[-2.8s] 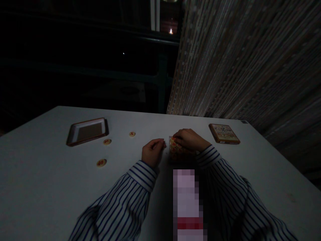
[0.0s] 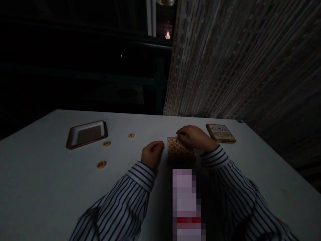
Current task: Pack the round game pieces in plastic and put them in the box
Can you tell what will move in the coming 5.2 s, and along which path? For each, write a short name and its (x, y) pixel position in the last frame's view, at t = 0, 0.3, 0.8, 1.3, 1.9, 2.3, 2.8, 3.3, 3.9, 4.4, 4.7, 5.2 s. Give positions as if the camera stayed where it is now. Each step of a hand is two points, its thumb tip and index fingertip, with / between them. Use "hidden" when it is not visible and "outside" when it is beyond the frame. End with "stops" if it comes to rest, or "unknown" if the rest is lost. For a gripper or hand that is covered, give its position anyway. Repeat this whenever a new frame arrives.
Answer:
left hand: (164, 143)/(163, 143) (168, 150)/(166, 147) (173, 159)/(172, 149) (173, 159)/(173, 150) (172, 159)/(172, 149) (171, 158)/(170, 151) (157, 149)/(155, 146) (127, 142)/(129, 143) (125, 139)/(124, 134) (131, 141)/(129, 139) (131, 139)/(130, 139) (130, 137)/(131, 137)
right hand: (179, 136)/(177, 135) (191, 146)/(188, 141) (195, 163)/(190, 149) (195, 163)/(190, 149) (194, 163)/(188, 150) (194, 163)/(190, 148) (200, 146)/(196, 143) (181, 131)/(178, 133) (148, 125)/(145, 125) (136, 132)/(133, 133) (135, 134)/(132, 137) (134, 136)/(130, 138)

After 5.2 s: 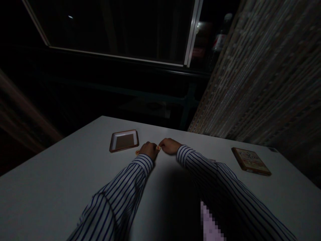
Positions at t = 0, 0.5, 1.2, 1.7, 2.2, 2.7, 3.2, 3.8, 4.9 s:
round wooden game piece: (159, 148) (160, 144) (171, 149) (181, 152) (190, 156) (194, 158) (196, 158) (199, 157) (200, 155)
left hand: (159, 149)/(158, 148) (161, 147)/(160, 144) (176, 153)/(172, 147) (186, 157)/(182, 150) (196, 159)/(190, 155) (200, 160)/(194, 157) (198, 158)/(196, 155) (199, 157)/(196, 155) (194, 157)/(193, 155)
right hand: (162, 148)/(158, 149) (163, 145)/(160, 146) (176, 148)/(170, 148) (187, 152)/(180, 151) (195, 156)/(187, 155) (199, 159)/(192, 158) (200, 158)/(195, 158) (203, 158)/(197, 155) (202, 159)/(198, 154)

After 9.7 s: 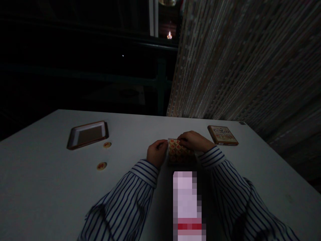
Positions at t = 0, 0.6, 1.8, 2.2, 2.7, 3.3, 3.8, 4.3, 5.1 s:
left hand: (168, 142)/(168, 143) (167, 142)/(167, 142) (148, 142)/(149, 143) (123, 147)/(123, 146) (95, 150)/(96, 147) (104, 151)/(104, 148) (105, 149)/(107, 149) (104, 149)/(107, 147) (103, 145)/(106, 140)
right hand: (181, 142)/(177, 141) (182, 138)/(180, 140) (174, 133)/(173, 135) (163, 135)/(161, 136) (141, 141)/(140, 139) (119, 145)/(116, 143) (113, 144)/(108, 144) (111, 146)/(106, 149) (111, 142)/(99, 141)

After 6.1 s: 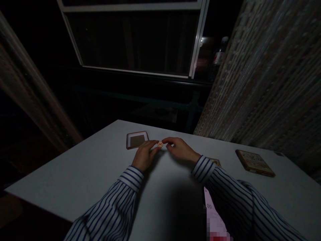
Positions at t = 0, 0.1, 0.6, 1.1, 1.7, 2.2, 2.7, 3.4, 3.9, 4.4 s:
round wooden game piece: (160, 144) (162, 144) (169, 145) (177, 146) (188, 149) (193, 152) (197, 153) (200, 156) stops
left hand: (160, 148)/(161, 143) (162, 147)/(162, 143) (170, 148)/(170, 143) (179, 150)/(179, 144) (189, 153)/(188, 148) (195, 156)/(194, 150) (200, 156)/(197, 151) (201, 155)/(199, 155) stops
right hand: (168, 146)/(160, 143) (169, 146)/(161, 143) (176, 146)/(168, 142) (184, 146)/(178, 143) (189, 148)/(187, 145) (195, 151)/(192, 149) (201, 152)/(197, 150) (203, 154)/(199, 154) (204, 154)/(199, 153) (201, 160)/(197, 154)

